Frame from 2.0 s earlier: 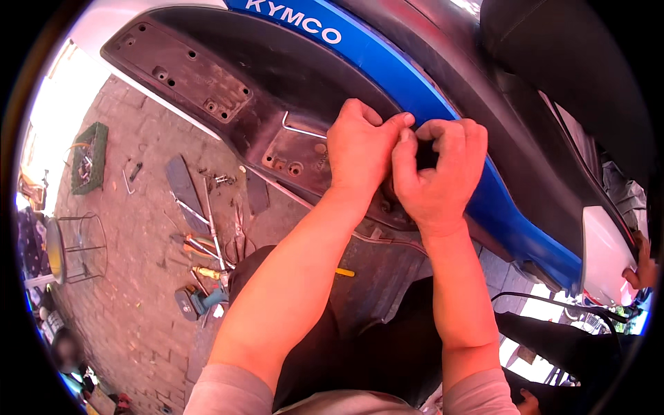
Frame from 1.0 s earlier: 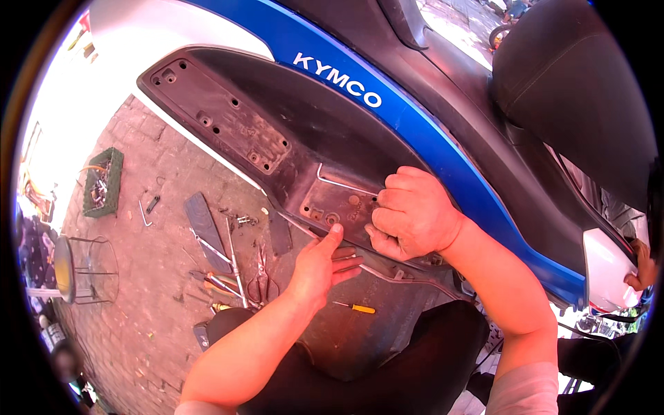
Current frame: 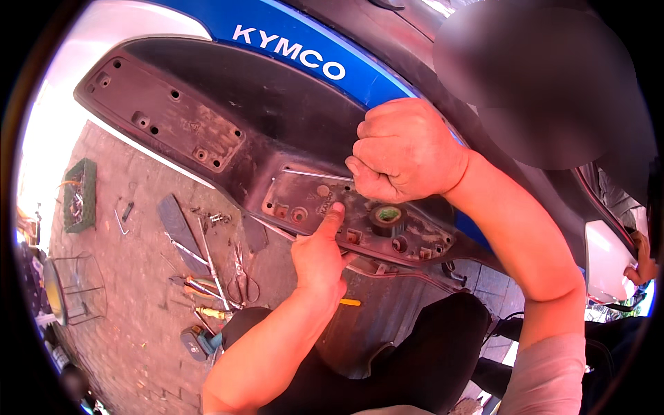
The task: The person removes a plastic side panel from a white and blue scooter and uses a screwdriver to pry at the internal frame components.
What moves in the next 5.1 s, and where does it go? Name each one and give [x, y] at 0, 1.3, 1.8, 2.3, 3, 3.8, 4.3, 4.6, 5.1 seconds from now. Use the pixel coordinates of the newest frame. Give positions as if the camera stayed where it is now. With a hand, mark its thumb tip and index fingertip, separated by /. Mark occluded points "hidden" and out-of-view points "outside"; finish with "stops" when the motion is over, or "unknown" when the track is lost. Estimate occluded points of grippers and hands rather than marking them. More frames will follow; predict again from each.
white plastic scooter side panel: [140, 150] [116, 132] [135, 115] [139, 114] [139, 107] [143, 100] [149, 91] [149, 89] [153, 80]
left hand: [338, 203]/[342, 208] [157, 137]/[150, 142] [156, 109]/[141, 108] [124, 117]/[133, 97] [136, 106]/[128, 97] [128, 108]/[129, 97] [127, 104]/[133, 97] [132, 100]/[130, 97] [150, 88]/[135, 100]
right hand: [357, 164]/[382, 165] [352, 190]/[335, 170] [107, 111]/[84, 73] [110, 102]/[90, 78] [105, 90]/[88, 72] [104, 100]/[88, 72] [97, 104]/[78, 82] [106, 90]/[89, 64] [127, 67]/[106, 41]

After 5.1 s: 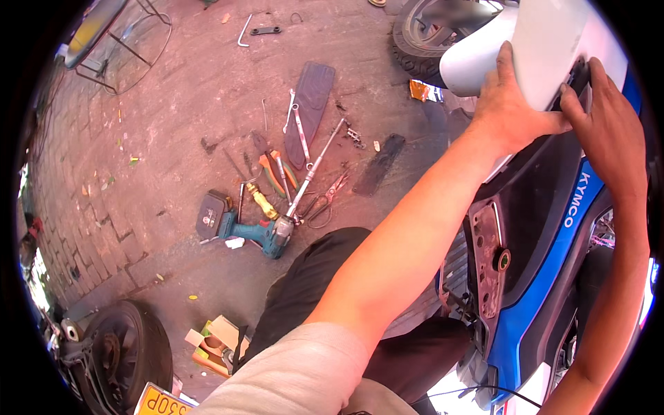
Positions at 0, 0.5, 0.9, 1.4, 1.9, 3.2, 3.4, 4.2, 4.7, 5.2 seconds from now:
white plastic scooter side panel: [539, 83] [539, 80] [532, 88] [501, 117] [495, 126] [517, 119] [513, 104] [539, 158] [532, 170] [537, 172]
left hand: [567, 130]/[502, 45] [573, 125]/[517, 42] [573, 116]/[520, 39] [525, 155]/[488, 104] [527, 165]/[489, 124] [495, 132]/[482, 122] [489, 131]/[480, 121] [562, 27]/outside [556, 31]/outside [553, 22]/outside
right hand: [577, 96]/[592, 65] [570, 91]/[591, 89] [571, 94]/[595, 84] [537, 166]/[564, 145] [457, 280]/[454, 276] [476, 278]/[474, 271] [473, 277]/[470, 271] [478, 284]/[474, 275] [478, 284]/[475, 278] [476, 288]/[475, 282]

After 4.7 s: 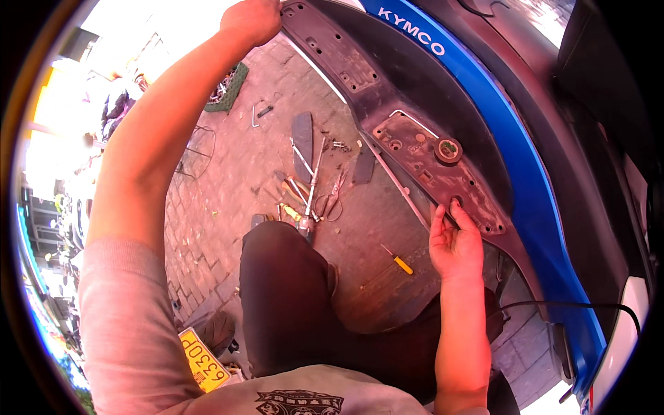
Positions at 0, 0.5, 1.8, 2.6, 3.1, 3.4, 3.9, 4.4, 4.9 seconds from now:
white plastic scooter side panel: [316, 71] [316, 69] [299, 44] [331, 49] [307, 46] [309, 45] [325, 40] [332, 58] [332, 58]
left hand: [278, 7]/[266, 8] [275, 7]/[260, 12] [359, 84]/[327, 78] [341, 63]/[343, 69] [303, 44]/[329, 46] [307, 42]/[329, 45] [338, 52]/[335, 67] [362, 106]/[359, 110] [322, 254]/[322, 265]
right hand: [456, 202]/[455, 198] [455, 206]/[456, 202] [374, 191]/[391, 208] [295, 29]/[286, 2] [299, 30]/[282, 6] [296, 26]/[283, 6] [330, 11]/outside [355, 10]/outside [324, 24]/[302, 5]

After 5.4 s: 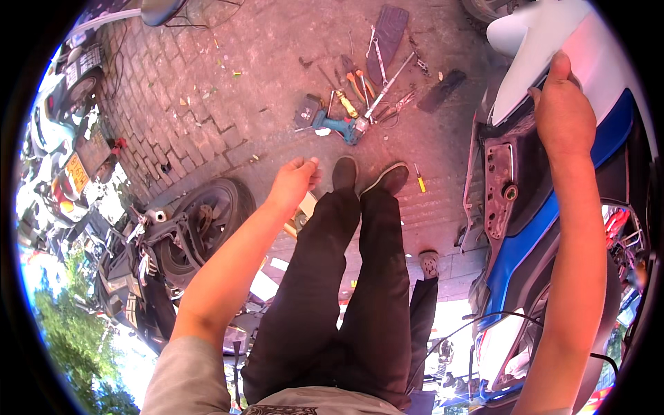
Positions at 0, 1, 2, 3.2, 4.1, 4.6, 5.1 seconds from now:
teal cordless impact wrench with extension bar: [340, 127] [337, 129] [347, 24] stops
round padded stool with metal legs: [171, 10] [171, 10] [171, 10] [290, 148] [296, 201] [308, 196] [318, 186]
left hand: [318, 160]/[320, 174] [300, 139]/[294, 148] [228, 28]/[237, 15] [246, 128]/[265, 111] [294, 207]/[294, 196] [314, 193]/[316, 180] [215, 207]/[197, 200]
right hand: [539, 84]/[561, 58] [340, 130]/[338, 133] [346, 31]/[350, 36] [301, 201]/[335, 148] [321, 222]/[316, 226] [335, 215]/[331, 217] [363, 285]/[377, 288]

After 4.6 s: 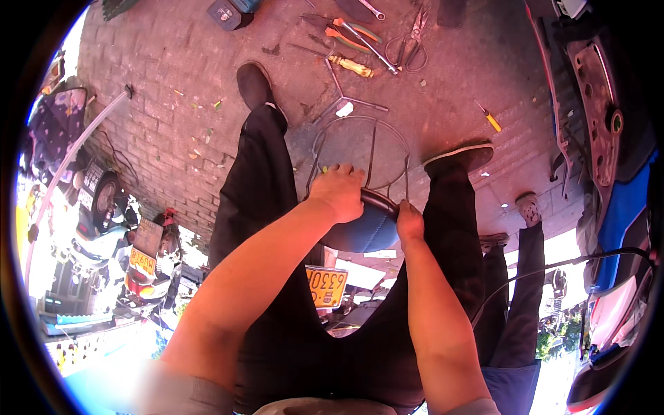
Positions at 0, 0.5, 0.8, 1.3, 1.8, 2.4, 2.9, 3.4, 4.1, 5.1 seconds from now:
round padded stool with metal legs: [358, 202] [348, 216] [348, 216] [348, 216] [348, 216] hidden hidden hidden hidden hidden
left hand: [360, 202]/[357, 182] [238, 295]/[218, 294] [246, 344]/[222, 344] [194, 185]/[206, 160] [180, 161]/[186, 134] [172, 162]/[181, 149] [165, 166]/[172, 157] [154, 158]/[163, 150] [192, 178]/[205, 162] unknown
right hand: [402, 204]/[399, 205] [450, 309]/[468, 310] [449, 337]/[464, 342] [520, 269]/[525, 272] [527, 241]/[530, 246] [426, 275]/[431, 268] [405, 283]/[418, 281] [411, 293]/[421, 284] [411, 284]/[412, 271] unknown

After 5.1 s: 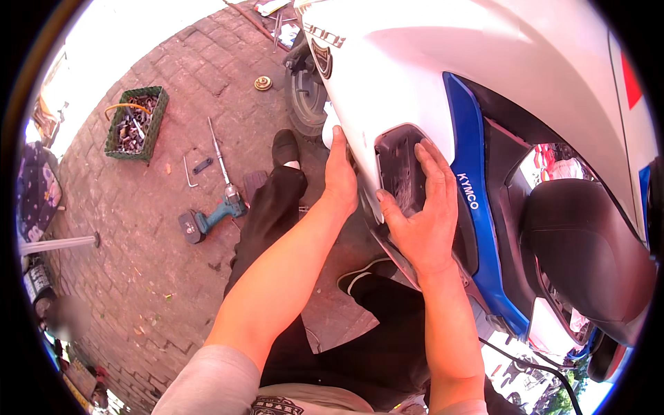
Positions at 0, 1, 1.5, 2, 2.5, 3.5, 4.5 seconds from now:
white plastic scooter side panel: [363, 171] [362, 148] [368, 147] [386, 144] [386, 145] [372, 143] [370, 134]
left hand: [336, 124]/[359, 120] [380, 140]/[354, 103] [397, 157]/[351, 103] [411, 159]/[349, 103] [407, 152]/[349, 104] [408, 162]/[372, 108] [404, 148]/[365, 109]
right hand: [390, 197]/[420, 152] [395, 173]/[398, 133] [406, 161]/[397, 142] [416, 155]/[403, 137] [413, 151]/[403, 137] [383, 141]/[415, 155] [387, 126]/[412, 136]

